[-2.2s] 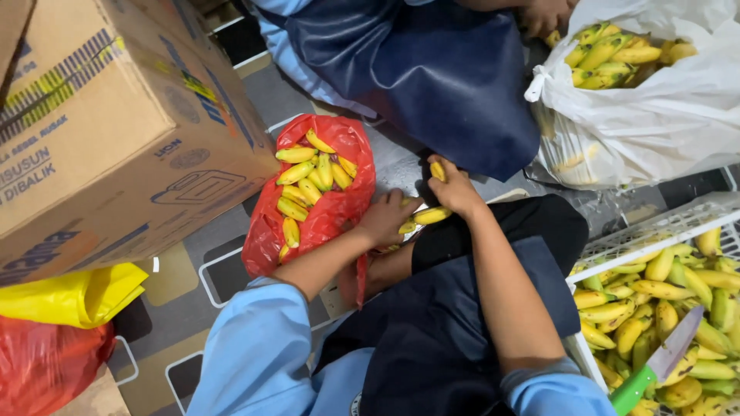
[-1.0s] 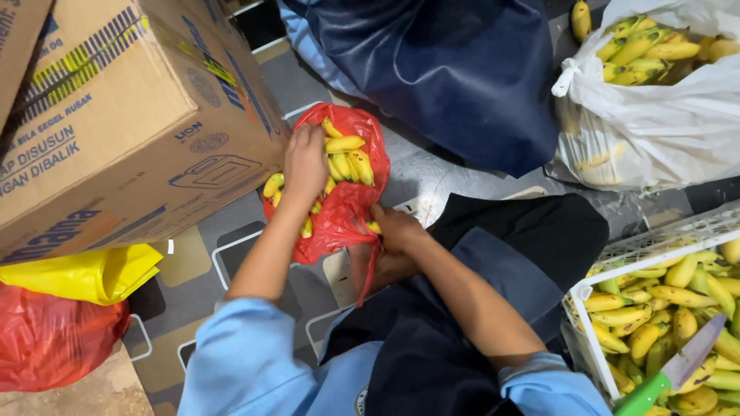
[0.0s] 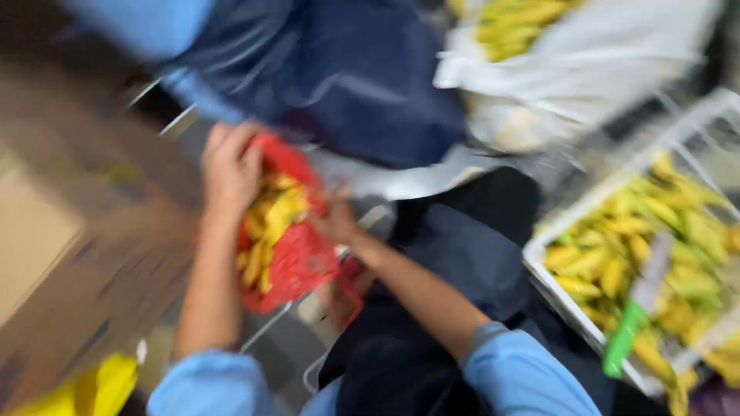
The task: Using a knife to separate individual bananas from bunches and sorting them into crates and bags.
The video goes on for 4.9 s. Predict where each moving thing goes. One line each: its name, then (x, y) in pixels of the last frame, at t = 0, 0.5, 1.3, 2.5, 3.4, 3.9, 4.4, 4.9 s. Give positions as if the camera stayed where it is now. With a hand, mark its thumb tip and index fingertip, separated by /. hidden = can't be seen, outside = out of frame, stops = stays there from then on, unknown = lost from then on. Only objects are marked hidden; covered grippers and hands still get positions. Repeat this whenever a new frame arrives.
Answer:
red plastic bag of bananas: (287, 229) (330, 214) (383, 216) hidden (605, 347) hidden hidden hidden
left hand: (261, 144)/(264, 131) (275, 205)/(259, 174) (261, 256)/(237, 250) (566, 298)/(542, 287) (716, 377)/(718, 344) outside outside outside
right hand: (307, 207)/(310, 178) (420, 182)/(428, 172) (497, 199)/(519, 167) outside outside outside outside outside

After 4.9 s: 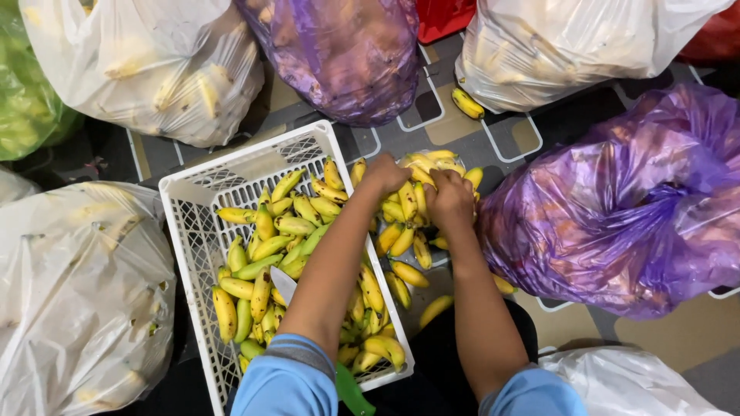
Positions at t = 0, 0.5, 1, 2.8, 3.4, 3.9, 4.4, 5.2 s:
handful of small bananas: hidden hidden hidden hidden hidden (403, 190) (204, 414) hidden
left hand: (412, 170)/(393, 163) (415, 151)/(419, 153) (416, 173)/(397, 167) outside outside outside (206, 404)/(189, 393) (255, 346)/(223, 322)

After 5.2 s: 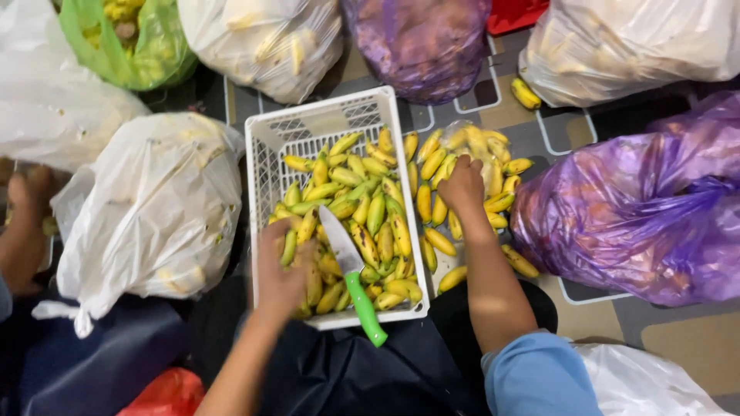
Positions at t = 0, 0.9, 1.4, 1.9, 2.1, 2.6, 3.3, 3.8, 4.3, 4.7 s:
clear plastic bag of bananas: (476, 153) (489, 147) (484, 144) (478, 147) (476, 148) (467, 155) (465, 146) (461, 144) (456, 151) (459, 156)
left hand: (299, 247)/(278, 221) (467, 137)/(446, 131) (464, 122)/(457, 132) (466, 157)/(450, 138) (446, 139)/(443, 129) (434, 138)/(439, 133) (445, 148)/(451, 120) (436, 151)/(448, 121) stops
right hand: (444, 184)/(460, 163) (454, 171)/(465, 156) (491, 141)/(507, 131) (501, 133)/(506, 128) (477, 150)/(474, 139) (502, 164)/(511, 152) (487, 122)/(491, 121) (525, 109)/(535, 102) (492, 173)/(498, 175) (465, 241)/(478, 216)

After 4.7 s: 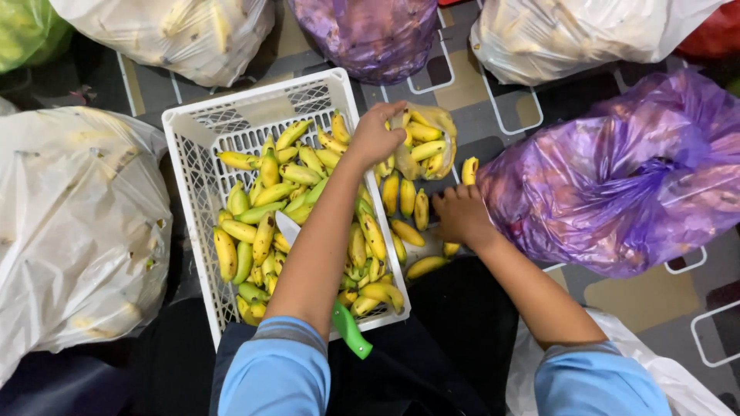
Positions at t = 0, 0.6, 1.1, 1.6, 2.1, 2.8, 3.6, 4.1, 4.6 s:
small yellow banana: (469, 171) (469, 171) (469, 171) (469, 171) (451, 150) (425, 119) hidden hidden hidden
small yellow banana: (407, 196) (407, 196) (407, 196) (407, 196) (407, 196) (407, 196) (407, 196) (407, 196) (422, 188)
left hand: (401, 134)/(405, 102) (404, 138)/(410, 104) (399, 135)/(412, 112) (416, 152)/(406, 145) (402, 138)/(410, 123) (402, 134)/(409, 110) (401, 134)/(409, 111) (403, 133)/(411, 117) (411, 136)/(413, 139)
right hand: (431, 225)/(440, 197) (411, 163)/(427, 135) (423, 124)/(435, 99) (456, 147)/(454, 139) (461, 168)/(464, 154) (414, 121)/(444, 120) (424, 142)/(438, 120) (411, 188)/(413, 185) (434, 191)/(424, 182)

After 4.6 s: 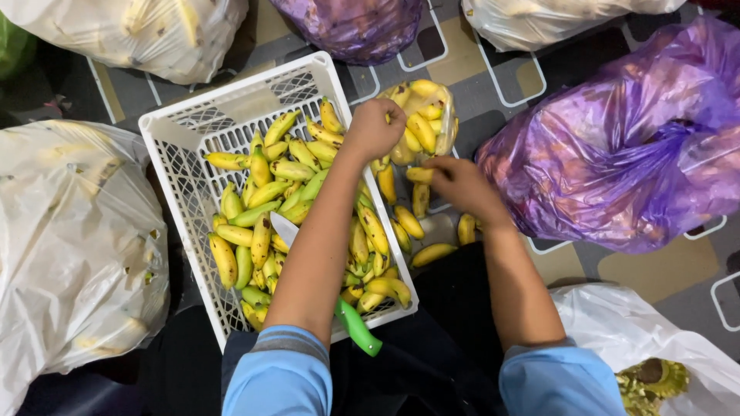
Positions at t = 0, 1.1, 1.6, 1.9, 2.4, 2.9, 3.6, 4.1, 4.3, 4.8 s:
small yellow banana: (421, 174) (417, 120) hidden hidden hidden hidden hidden hidden hidden hidden
small yellow banana: (386, 184) (386, 184) (391, 184) (394, 184) (443, 111) hidden hidden hidden hidden hidden
small spotted yellow banana: (421, 200) (421, 200) (421, 200) (421, 200) (421, 200) (421, 200) (421, 200) (421, 200) (421, 200) (412, 183)
small yellow-green banana: hidden hidden hidden hidden (393, 207) (393, 207) (397, 209) (428, 106) (416, 97) hidden
left hand: (404, 120)/(407, 123) (387, 112)/(399, 87) stops
right hand: (434, 178)/(422, 168) (435, 114)/(438, 108) (374, 176)/(377, 160) (396, 198)/(384, 171) (446, 106)/(468, 105) (410, 152)/(412, 150) (393, 222)/(384, 192) (434, 118)/(443, 113) (415, 107)/(428, 103) (404, 202)/(418, 167)

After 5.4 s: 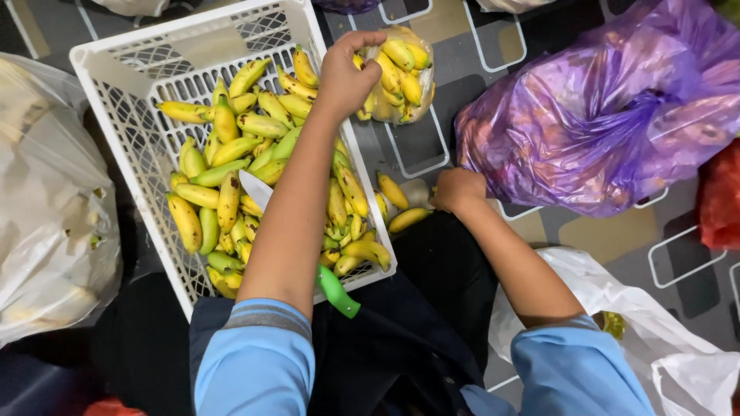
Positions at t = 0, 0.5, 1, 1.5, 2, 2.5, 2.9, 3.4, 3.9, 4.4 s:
clear plastic bag of bananas: (400, 76) (404, 79) (413, 73) (408, 75) (415, 77) (409, 114) (416, 119) (413, 115) (407, 106) (399, 129)
small spotted yellow banana: (422, 135) (454, 125) (410, 63) hidden hidden hidden hidden hidden hidden hidden
small yellow banana: hidden (458, 132) (400, 89) (427, 99) (459, 89) (452, 105) (454, 104) (465, 96) (479, 123) hidden
left hand: (372, 64)/(384, 37) (371, 68)/(381, 41) (367, 68)/(378, 35) (377, 76)/(406, 57) (379, 73)/(402, 67) (382, 90)/(386, 95) (392, 121)/(374, 110) (373, 102)/(366, 104) (352, 83)/(371, 75) (352, 129)/(357, 100)
right hand: (430, 200)/(446, 190) (421, 139)/(428, 118) (382, 82)/(392, 65) (403, 109)/(417, 93) (443, 93)/(448, 85) (446, 113)/(438, 106) (450, 115)/(445, 82) (455, 105)/(458, 91) (463, 120)/(462, 109) (372, 211)/(372, 196)

